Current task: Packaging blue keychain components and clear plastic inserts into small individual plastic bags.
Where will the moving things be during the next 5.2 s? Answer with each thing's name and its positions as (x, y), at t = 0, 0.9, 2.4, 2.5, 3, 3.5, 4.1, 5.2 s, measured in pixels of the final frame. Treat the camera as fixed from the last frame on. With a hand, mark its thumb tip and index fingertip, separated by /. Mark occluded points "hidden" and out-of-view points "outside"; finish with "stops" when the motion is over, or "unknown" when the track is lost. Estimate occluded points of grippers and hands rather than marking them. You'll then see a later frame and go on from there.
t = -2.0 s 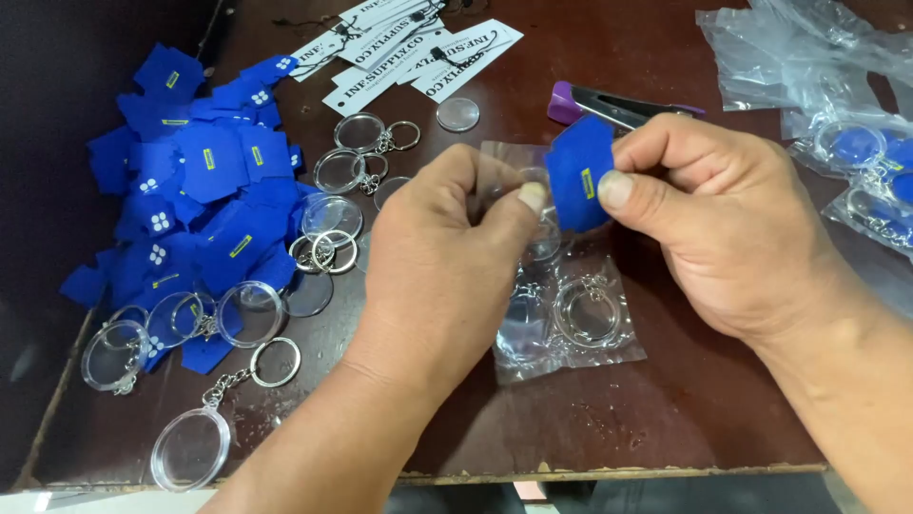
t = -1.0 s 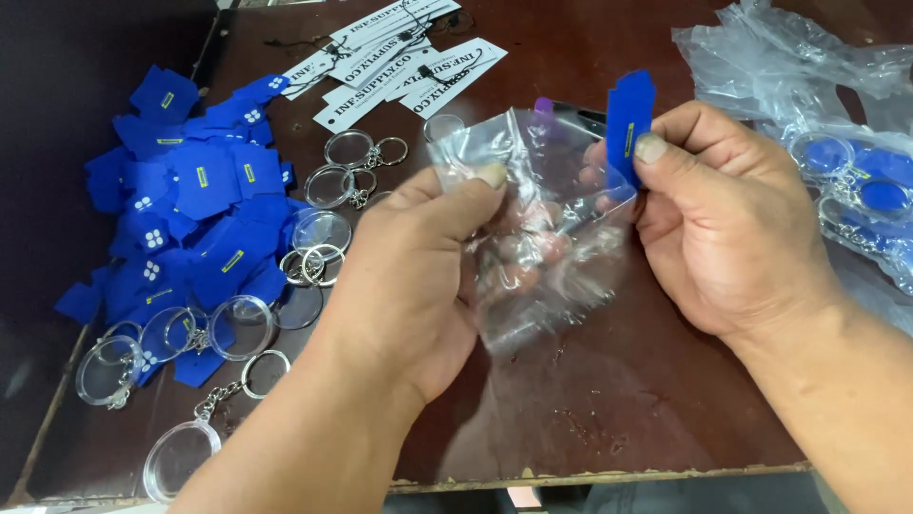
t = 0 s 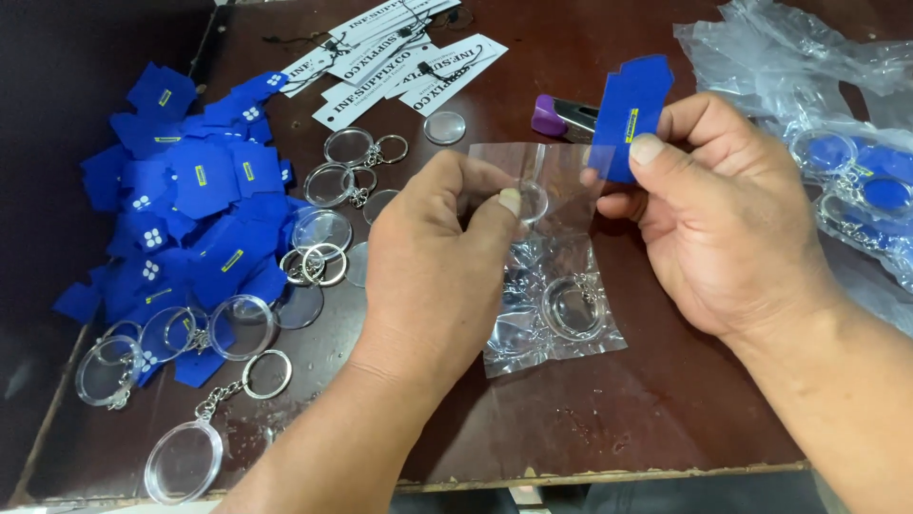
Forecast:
blue cutout with yellow label: (629, 119) (620, 124) (552, 194) (552, 194) (553, 193) (555, 183) (567, 177) (565, 179)
clear plastic bag with keychain: (548, 257) (560, 286) (561, 286) (559, 286) (563, 284) (565, 274) stops
left hand: (502, 200)/(514, 209) (540, 229)/(541, 238) (539, 216)/(519, 247) (543, 216)/(537, 238) (541, 211)/(520, 251) (530, 215)/(523, 241) (530, 221)/(532, 236) (537, 220)/(537, 236)
right hand: (634, 146)/(646, 140) (627, 147)/(637, 150) (568, 200)/(562, 207) (567, 200)/(561, 207) (572, 196)/(566, 205) (586, 185)/(589, 198) (595, 179)/(595, 195) (592, 178)/(597, 195)

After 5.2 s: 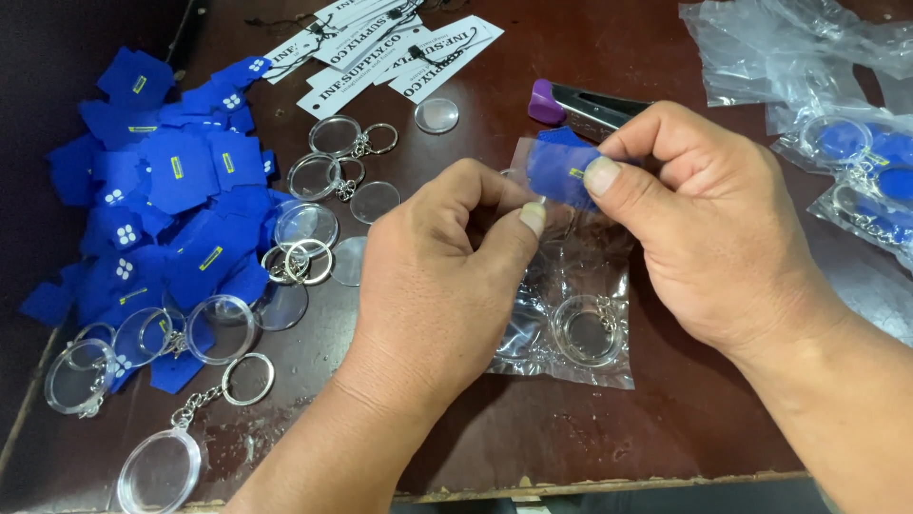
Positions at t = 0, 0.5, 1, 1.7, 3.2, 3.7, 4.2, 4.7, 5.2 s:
blue cutout with yellow label: (564, 168) (562, 168) (561, 167) (552, 182) (541, 200) (539, 197) (538, 191) (566, 162) (620, 111)
clear plastic bag with keychain: (568, 266) (568, 265) (568, 264) (559, 277) (560, 284) (560, 287) (558, 285) (562, 281) (566, 283)
left hand: (532, 213)/(533, 230) (531, 214)/(532, 231) (536, 213)/(523, 230) (541, 220)/(508, 171) (534, 220)/(503, 249) (543, 219)/(487, 251) (533, 216)/(517, 230) (551, 227)/(520, 243) (531, 225)/(516, 245)
right hand: (592, 168)/(597, 186) (594, 172)/(595, 187) (589, 172)/(594, 187) (574, 188)/(583, 198) (568, 198)/(569, 212) (568, 206)/(568, 209) (570, 192)/(573, 200) (591, 177)/(607, 171) (651, 135)/(667, 119)

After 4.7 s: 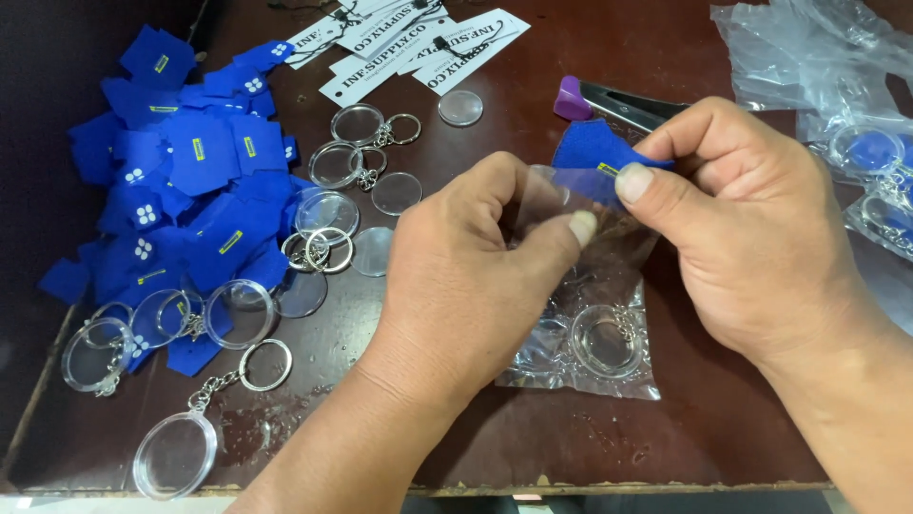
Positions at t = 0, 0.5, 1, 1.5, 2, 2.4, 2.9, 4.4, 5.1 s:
blue cutout with yellow label: (595, 160) (654, 109) (608, 135) (623, 124) (595, 159) (575, 179) (574, 201) stops
left hand: (579, 225)/(547, 240) (558, 222)/(542, 241) (558, 221)/(542, 237) (557, 222)/(549, 233) (551, 221)/(553, 203) (557, 215)/(559, 182) (552, 215)/(533, 222) (550, 203)/(520, 233) (543, 208)/(527, 230)
right hand: (620, 176)/(637, 171) (685, 135)/(703, 119) (644, 161)/(654, 144) (632, 168)/(653, 145) (625, 172)/(611, 148) (622, 186)/(599, 161) (629, 180)/(593, 155) (655, 140)/(617, 143) (655, 140)/(615, 142)

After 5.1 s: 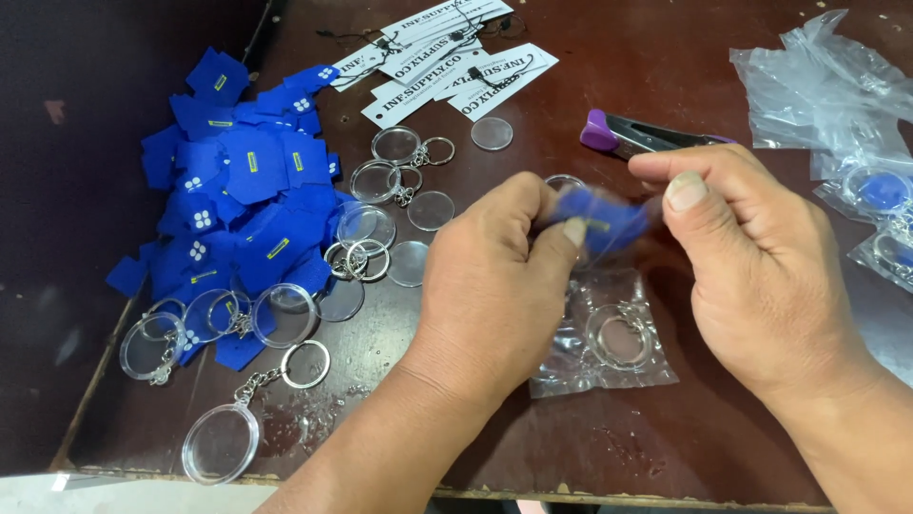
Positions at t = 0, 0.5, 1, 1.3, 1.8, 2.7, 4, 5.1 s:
blue cutout with yellow label: (599, 220) (596, 219) (594, 216) (593, 217) (617, 203) (627, 208) (591, 226) (593, 238)
clear plastic bag with keychain: (609, 287) (606, 288) (605, 295) (604, 296) (607, 297) (618, 301) (611, 309) (614, 308)
left hand: (569, 231)/(555, 252) (577, 229)/(562, 249) (572, 227)/(567, 239) (572, 229)/(568, 236) (587, 237)/(583, 232) (573, 226)/(564, 243) (581, 233)/(566, 241) (582, 239)/(565, 248)
right hand: (678, 175)/(639, 174) (662, 188)/(635, 169) (639, 213)/(616, 190) (619, 219)/(599, 210) (618, 221)/(623, 210) (654, 224)/(643, 225) (609, 240)/(599, 238) (618, 236)/(635, 157)

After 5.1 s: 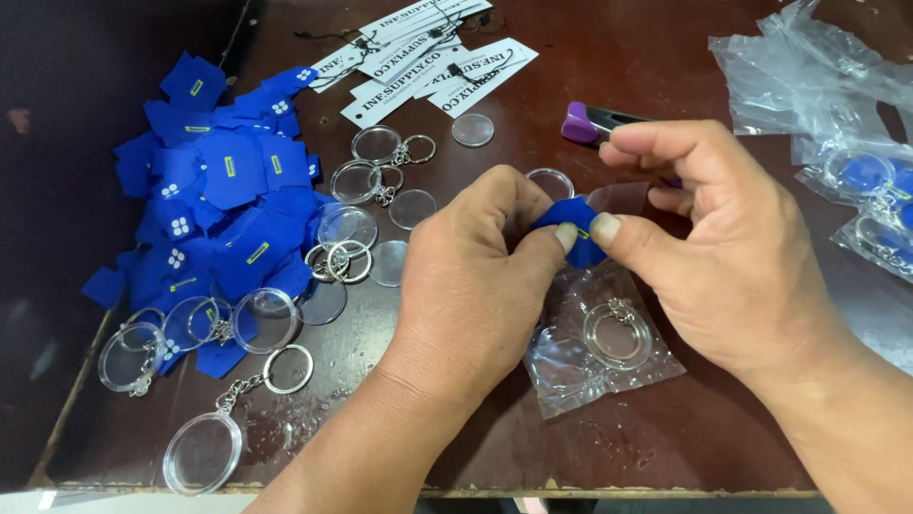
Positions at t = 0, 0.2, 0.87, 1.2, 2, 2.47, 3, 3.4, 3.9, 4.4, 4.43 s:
blue cutout with yellow label: (573, 230) (579, 232) (578, 228) (587, 218) (609, 195) (636, 178) (587, 228) (572, 254) (580, 257) stops
clear plastic bag with keychain: (596, 300) (599, 303) (602, 305) (596, 308) (593, 298) (592, 296) (593, 304) (594, 318) (587, 312) stops
right hand: (599, 227)/(613, 147) (593, 226)/(592, 185) (590, 227)/(590, 209) (605, 210)/(594, 207) (625, 204)/(604, 189) (647, 176)/(639, 174) (585, 229)/(579, 214) (580, 242)/(582, 236) (591, 223)/(582, 212) stops

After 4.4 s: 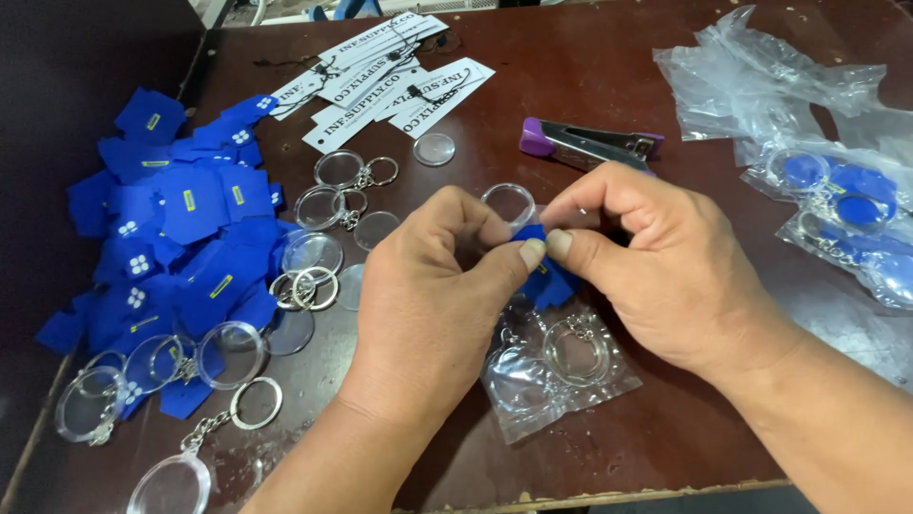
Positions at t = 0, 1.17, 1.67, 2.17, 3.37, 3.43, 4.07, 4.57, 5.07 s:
blue cutout with yellow label: (544, 268) (548, 258) (569, 224) (576, 223) (584, 196) (586, 196) (569, 202) (583, 249) (534, 254)
left hand: (532, 249)/(503, 262) (530, 262)/(510, 266) (512, 241)/(508, 249) (511, 239)/(507, 247) (502, 239)/(500, 229) (500, 240)/(498, 230) (500, 232)/(506, 236) (532, 257)/(520, 266) (510, 242)/(510, 253)
right hand: (547, 240)/(542, 227) (549, 247)/(527, 206) (577, 209)/(569, 217) (589, 204)/(561, 192) (590, 197)/(596, 186) (597, 192)/(596, 188) (588, 199)/(585, 198) (537, 247)/(548, 255) (552, 240)/(552, 248)

